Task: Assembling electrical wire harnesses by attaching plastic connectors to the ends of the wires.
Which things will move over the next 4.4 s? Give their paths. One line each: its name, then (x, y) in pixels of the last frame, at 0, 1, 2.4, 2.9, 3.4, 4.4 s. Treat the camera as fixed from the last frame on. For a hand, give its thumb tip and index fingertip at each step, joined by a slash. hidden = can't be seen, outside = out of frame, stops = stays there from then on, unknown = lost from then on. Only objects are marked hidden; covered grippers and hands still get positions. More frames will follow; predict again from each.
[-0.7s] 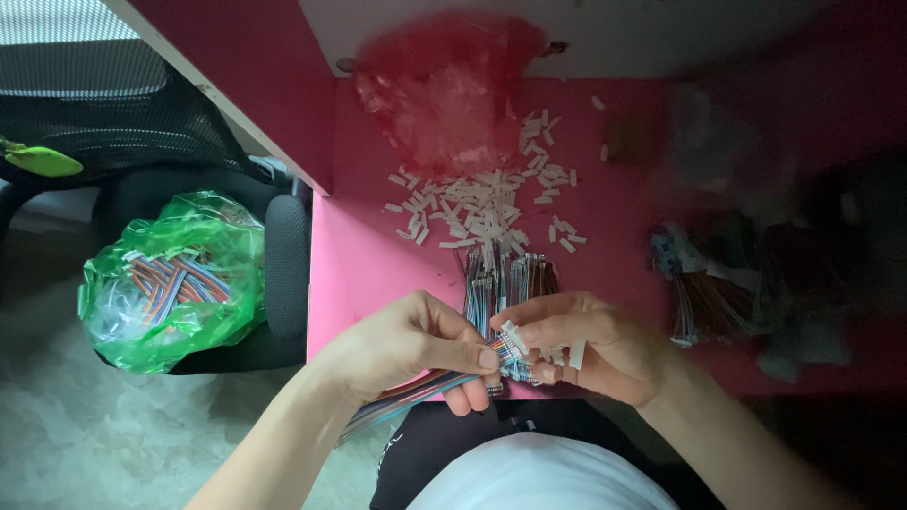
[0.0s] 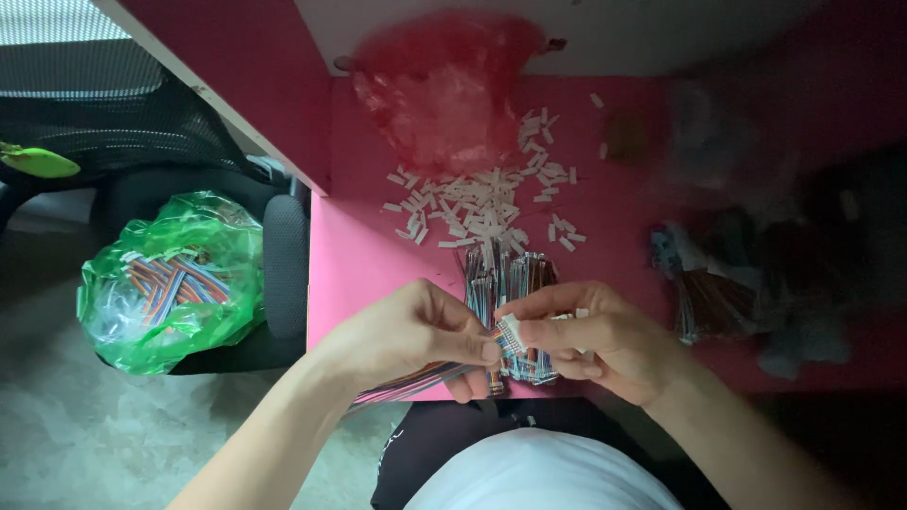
multicolored ribbon cable: (421, 378) (421, 377) (453, 344) (441, 379) (436, 403) (450, 324)
white plastic connector: (510, 334) (503, 332) (506, 321) (515, 324) (511, 328) (482, 295)
handful of white plastic connectors: (570, 317) (558, 327) (559, 315) (565, 312) (567, 318) (562, 299)
left hand: (494, 356)/(486, 372) (485, 349)/(485, 367) (478, 315)/(485, 318) (471, 323)/(476, 326) (474, 342)/(474, 346) (453, 322)/(459, 300)
right hand: (531, 330)/(509, 320) (514, 342)/(503, 332) (517, 317)/(503, 312) (530, 325)/(510, 318) (528, 335)/(507, 327) (528, 303)/(513, 297)

